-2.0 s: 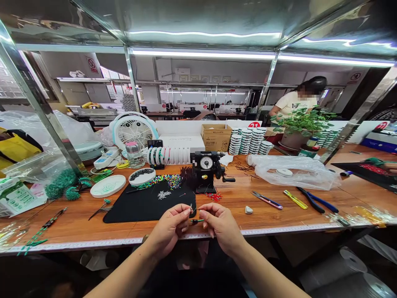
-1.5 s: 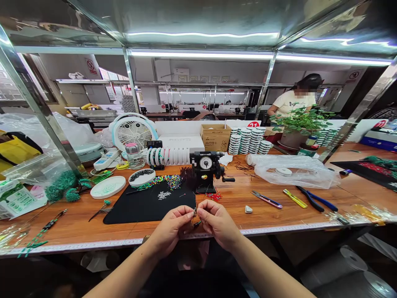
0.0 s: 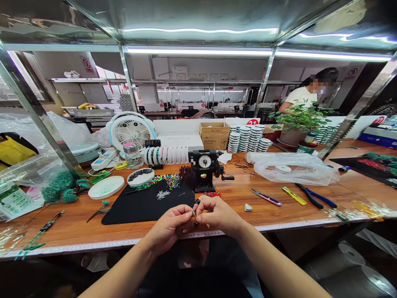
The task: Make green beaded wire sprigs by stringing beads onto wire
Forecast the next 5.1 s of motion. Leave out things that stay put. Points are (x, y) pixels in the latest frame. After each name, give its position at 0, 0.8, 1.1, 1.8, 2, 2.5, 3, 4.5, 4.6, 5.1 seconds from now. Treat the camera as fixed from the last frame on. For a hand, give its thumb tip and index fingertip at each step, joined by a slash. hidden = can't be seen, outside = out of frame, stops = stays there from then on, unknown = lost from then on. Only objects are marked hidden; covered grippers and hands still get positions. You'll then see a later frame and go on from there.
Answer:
dark wire sprig with green beads: (195, 219) (195, 220) (196, 220) (196, 223) (196, 225) (199, 223) (195, 219) (186, 229) (186, 230) (187, 239)
left hand: (193, 214)/(193, 218) (193, 215)/(193, 219) (194, 217)/(195, 219) (197, 218)/(197, 223) (199, 219)/(197, 225) (198, 217)/(195, 223) (193, 212)/(192, 215) (189, 230)/(180, 237) (190, 230)/(180, 237) (187, 245)/(183, 260)
right hand: (198, 220)/(201, 220) (198, 221)/(200, 220) (201, 221)/(201, 223) (202, 220)/(203, 221) (200, 220)/(199, 217) (198, 205)/(200, 207) (193, 203)/(195, 208) (191, 232)/(194, 238) (191, 232)/(194, 238) (189, 241)/(192, 244)

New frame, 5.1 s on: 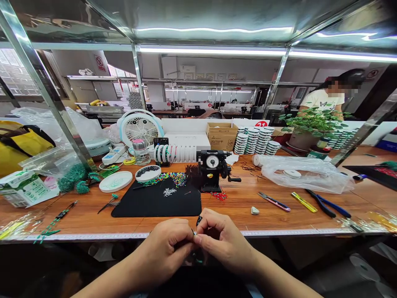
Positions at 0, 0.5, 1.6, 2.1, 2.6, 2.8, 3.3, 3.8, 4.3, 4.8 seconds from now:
dark wire sprig with green beads: (195, 236) (194, 252) (188, 240) (192, 250) (191, 252) (191, 252) (194, 252) stops
left hand: (195, 242)/(191, 257) (194, 252)/(193, 261) (184, 239)/(189, 251) (189, 249)/(190, 263) (193, 244)/(188, 262) stops
right hand: (197, 238)/(200, 241) (199, 256)/(193, 250) (195, 243)/(190, 247) (196, 249)/(191, 257) (197, 257)/(194, 261) (197, 256)/(191, 258) (200, 252)/(192, 261) (199, 251)/(194, 261) (201, 253)/(194, 260) (199, 249)/(192, 260)

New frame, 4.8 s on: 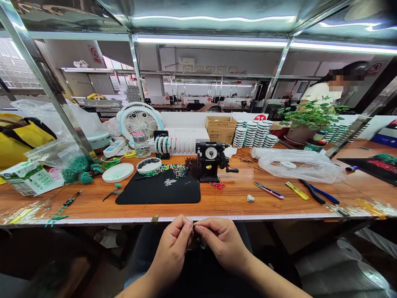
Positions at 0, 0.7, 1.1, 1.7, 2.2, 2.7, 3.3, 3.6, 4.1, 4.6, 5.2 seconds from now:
dark wire sprig with green beads: (194, 228) (194, 229) (194, 229) (193, 227) (195, 228) (196, 229) (196, 228) (195, 228) (197, 230) (191, 236) (203, 236)
left hand: (193, 222)/(190, 236) (192, 222)/(191, 237) (192, 222)/(192, 236) (192, 222)/(192, 236) (194, 223)/(194, 236) (193, 225)/(195, 237) (194, 225)/(195, 240) (193, 223)/(194, 237) (194, 227)/(195, 241) (191, 220)/(189, 236) (171, 201)/(172, 208)
right hand: (198, 228)/(192, 237) (199, 229)/(194, 233) (199, 229)/(196, 239) (199, 225)/(194, 234) (198, 227)/(197, 236) (200, 227)/(199, 236) (199, 227)/(198, 236) (200, 226)/(197, 235) (201, 228)/(200, 240) (207, 229)/(204, 210) (206, 236)/(207, 248)

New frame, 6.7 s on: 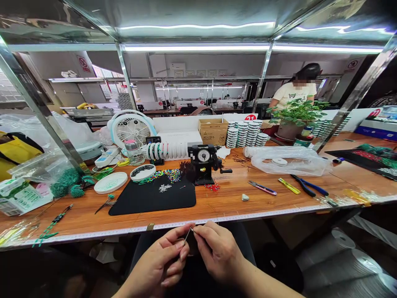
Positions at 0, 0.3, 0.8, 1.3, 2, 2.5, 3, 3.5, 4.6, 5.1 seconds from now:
dark wire sprig with green beads: (189, 234) (195, 233) (193, 222) (190, 212) (178, 220) (178, 225) (175, 220) (175, 219) (176, 221) (176, 227)
blue-handled pliers: (307, 185) (307, 185) (309, 177) (302, 185) (195, 236) (210, 223) (209, 217) (191, 232) (197, 234) (203, 238)
left hand: (188, 242)/(193, 226) (199, 235)/(199, 226) unknown
right hand: (201, 239)/(192, 236) (204, 242)/(197, 242) (299, 180)/(306, 179) (286, 193)/(286, 200) (198, 245)/(203, 265) (198, 233)/(198, 239) (200, 225)/(198, 231) (194, 236)/(202, 265) (199, 244)/(206, 259) (208, 251)/(212, 262)

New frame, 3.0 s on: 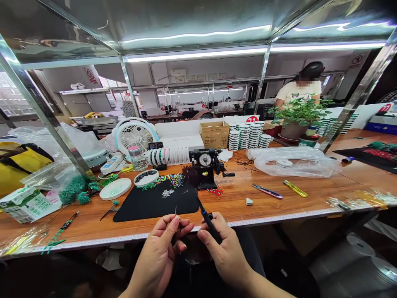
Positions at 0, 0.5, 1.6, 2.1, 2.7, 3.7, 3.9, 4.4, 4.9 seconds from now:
dark wire sprig with green beads: (177, 227) (177, 226) (178, 228) (177, 234) (176, 235) (178, 239) (183, 231) (229, 202) (232, 195)
blue-handled pliers: (210, 223) (192, 240) (197, 241) (203, 246) (198, 246) (202, 252) (211, 242) (314, 181) (324, 174)
pink and blue metal snips: (268, 191) (268, 191) (268, 191) (268, 191) (268, 191) (268, 191) (268, 191) (268, 191) (261, 185)
left hand: (181, 219)/(179, 218) (175, 217)/(177, 215) (177, 220)/(179, 222) (176, 229)/(175, 237) (175, 226)/(177, 240) (174, 234)/(174, 242) (186, 231)/(185, 235) (226, 196)/(228, 201) (233, 185)/(234, 184)
right hand: (201, 232)/(200, 238) (196, 243)/(205, 274) (201, 251)/(209, 267) (211, 259)/(216, 271) (207, 257)/(207, 259) (211, 259)/(224, 274) (219, 258)/(231, 271) (303, 189)/(307, 195) (268, 186)/(268, 188)

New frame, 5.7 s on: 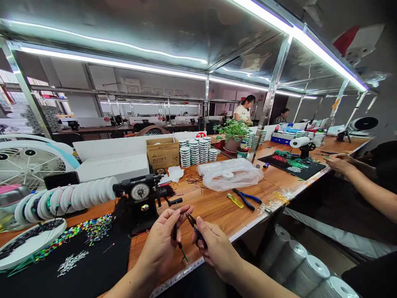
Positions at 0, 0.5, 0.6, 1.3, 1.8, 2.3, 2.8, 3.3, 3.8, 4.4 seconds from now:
dark wire sprig with green beads: (178, 238) (185, 234) (185, 232) (190, 216) (193, 219) stops
pink and blue metal snips: (196, 228) (196, 220) (198, 218) (222, 209) stops
yellow lighter: (235, 200) (235, 200) (235, 200) (229, 196) (211, 193) (201, 202) stops
left hand: (182, 211)/(180, 218) (189, 211)/(187, 214) (190, 209)/(189, 211) (196, 191)/(193, 194) (198, 192)/(197, 199) (197, 194)/(197, 201) (196, 194)/(197, 201) (198, 193)/(198, 202) stops
right hand: (198, 216)/(192, 239) (199, 211)/(197, 233) (204, 207)/(201, 227) (233, 196)/(233, 196) (209, 192)/(204, 200) (203, 193)/(195, 204) stops

